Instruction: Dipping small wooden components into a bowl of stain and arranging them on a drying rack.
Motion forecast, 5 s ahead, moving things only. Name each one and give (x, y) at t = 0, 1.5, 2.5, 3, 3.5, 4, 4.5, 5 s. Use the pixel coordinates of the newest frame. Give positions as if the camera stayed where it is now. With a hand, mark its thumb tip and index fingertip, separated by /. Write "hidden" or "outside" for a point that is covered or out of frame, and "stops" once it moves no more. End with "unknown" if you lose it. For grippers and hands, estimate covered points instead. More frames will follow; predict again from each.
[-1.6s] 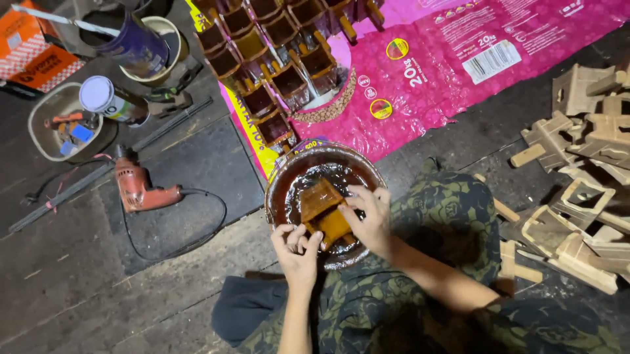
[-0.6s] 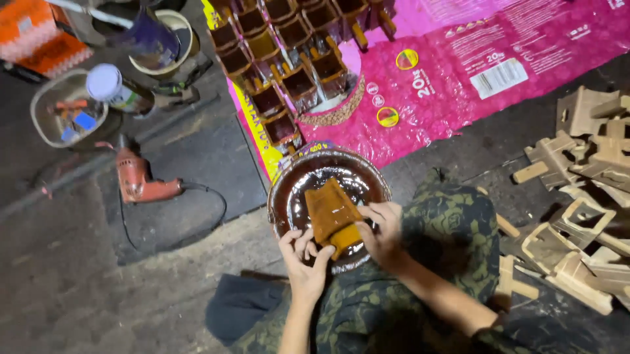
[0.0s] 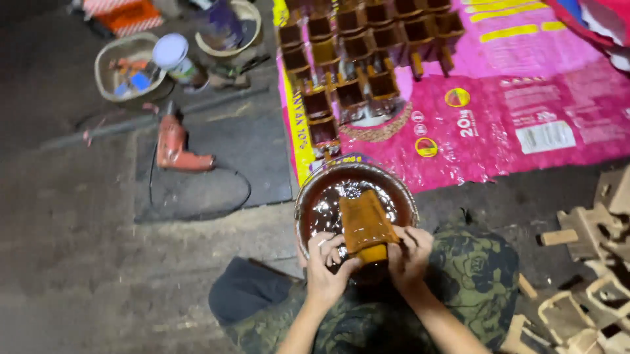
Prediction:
small wooden house-shaped piece with peg: (366, 225) (368, 222) (366, 223) (364, 229) (417, 116) (363, 132) stops
left hand: (356, 258)/(333, 237) (359, 256)/(336, 239) (357, 252)/(332, 234) (354, 252)/(330, 236) (309, 230)/(282, 217) (315, 228)/(288, 215) stops
right hand: (394, 243)/(410, 228) (393, 237)/(409, 223) (386, 236)/(400, 225) (387, 230)/(400, 218) (441, 99)/(450, 95) (377, 119)/(382, 118) (370, 118)/(377, 117) (375, 117)/(379, 124)

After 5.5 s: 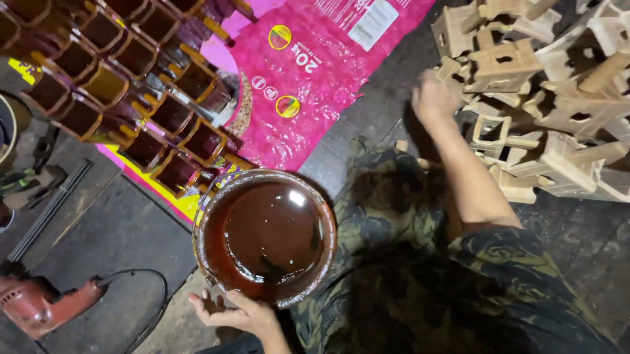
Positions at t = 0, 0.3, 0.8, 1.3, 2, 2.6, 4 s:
small wooden house-shaped piece with peg: (452, 77) (449, 82) (420, 94) (335, 120) (261, 233) (263, 237) (250, 239)
left hand: (229, 293)/(195, 300) (227, 302)/(196, 308) (215, 326)/(189, 336) (215, 329)/(189, 338) (218, 322)/(194, 334) (220, 320)/(192, 335) (242, 261)/(231, 263)
right hand: (412, 92)/(417, 82) (428, 99)/(448, 102) (419, 104)/(417, 109) (372, 158)/(368, 147) (285, 242)/(290, 233) (277, 237)/(281, 228) (298, 249)/(303, 234)

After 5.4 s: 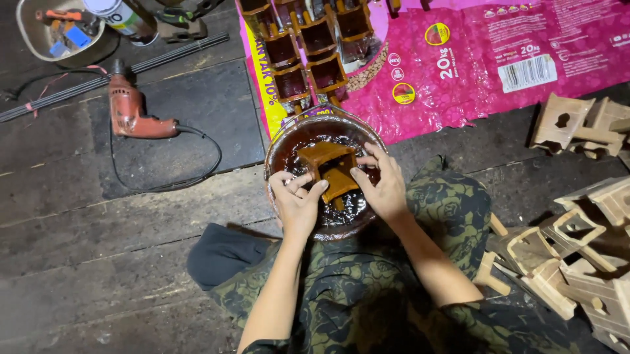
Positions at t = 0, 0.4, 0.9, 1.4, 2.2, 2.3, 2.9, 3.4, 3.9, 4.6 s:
small wooden house-shaped piece with peg: (332, 170) (326, 160) (325, 152) (333, 184) (332, 176) (329, 182) (328, 183) (325, 178) (324, 186) (325, 181)
left hand: (325, 183)/(293, 175) (318, 181)/(280, 174) (315, 188)/(265, 183) (324, 204)/(297, 196) (322, 202)/(295, 190) (321, 202)/(295, 189) (318, 206)/(294, 195) (316, 215)/(292, 204) (310, 211)/(286, 199) (315, 214)/(292, 204)
right hand: (352, 171)/(366, 145) (349, 160)/(362, 131) (362, 157)/(382, 124) (353, 183)/(377, 160) (350, 182)/(371, 167) (347, 180)/(364, 166) (348, 184)/(358, 171) (348, 193)/(355, 179) (339, 183)/(352, 173) (346, 191)/(356, 180)

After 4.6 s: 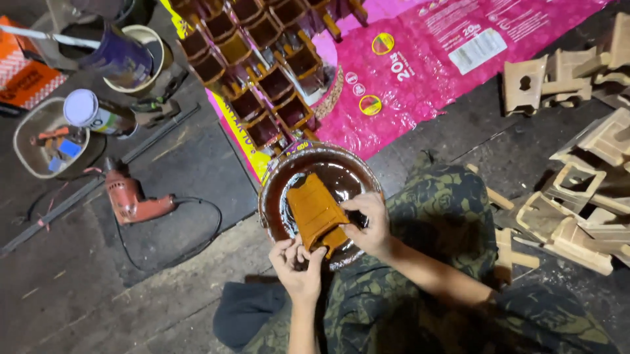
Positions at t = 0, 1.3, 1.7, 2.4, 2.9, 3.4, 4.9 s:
small wooden house-shaped piece with peg: (318, 213) (320, 217) (315, 219) (320, 222) (362, 110) (329, 97) (322, 97)
left hand: (319, 247)/(294, 245) (319, 245)/(293, 241) (320, 250)/(293, 247) (317, 245)/(293, 242) (285, 246)/(257, 244) (286, 248)/(260, 246) (291, 246)/(265, 244)
right hand: (341, 217)/(345, 205) (336, 213)/(344, 198) (340, 218)/(348, 200) (337, 213)/(343, 198) (380, 89)/(397, 69) (335, 81)/(345, 73) (326, 81)/(335, 72)

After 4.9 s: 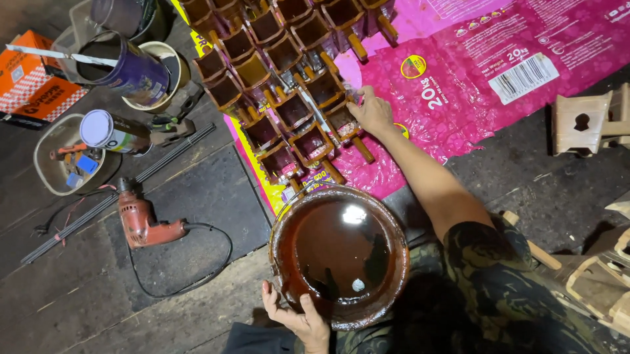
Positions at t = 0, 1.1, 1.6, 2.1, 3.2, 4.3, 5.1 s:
small wooden house-shaped piece with peg: (580, 123) (580, 123) (569, 118) (562, 122) (311, 277) (309, 272) (310, 271)
right hand: (349, 104)/(359, 94) (587, 123)/(603, 121) (623, 115)/outside (588, 122)/(601, 132) (341, 264)/(341, 254) (334, 260)/(330, 252) (353, 278)/(361, 268)

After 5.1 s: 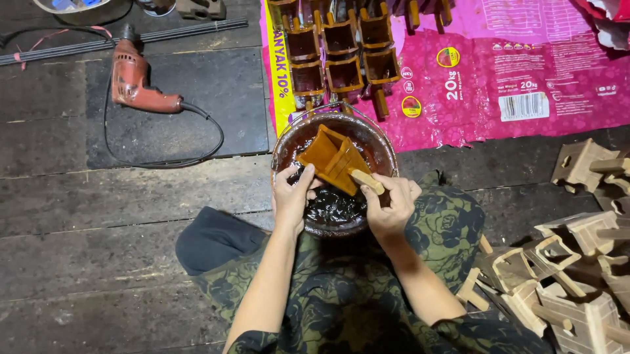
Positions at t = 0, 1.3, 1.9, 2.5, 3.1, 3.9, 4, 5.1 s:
small wooden house-shaped piece with peg: (334, 159) (339, 168) (345, 166) (357, 153) (346, 178) (347, 170) (341, 173) (354, 165)
left hand: (312, 164)/(296, 168) (336, 179)/(308, 172) (339, 182)/(306, 172) (346, 182)/(303, 169) (334, 204)/(304, 188) (337, 205)/(311, 186) (332, 197)/(311, 182) (340, 197)/(324, 179)
right hand: (362, 185)/(374, 177) (374, 184)/(386, 167) (364, 164)/(378, 140) (384, 157)/(401, 130) (363, 182)/(382, 166) (366, 187)/(386, 174) (357, 176)/(376, 162) (379, 174)/(398, 163)

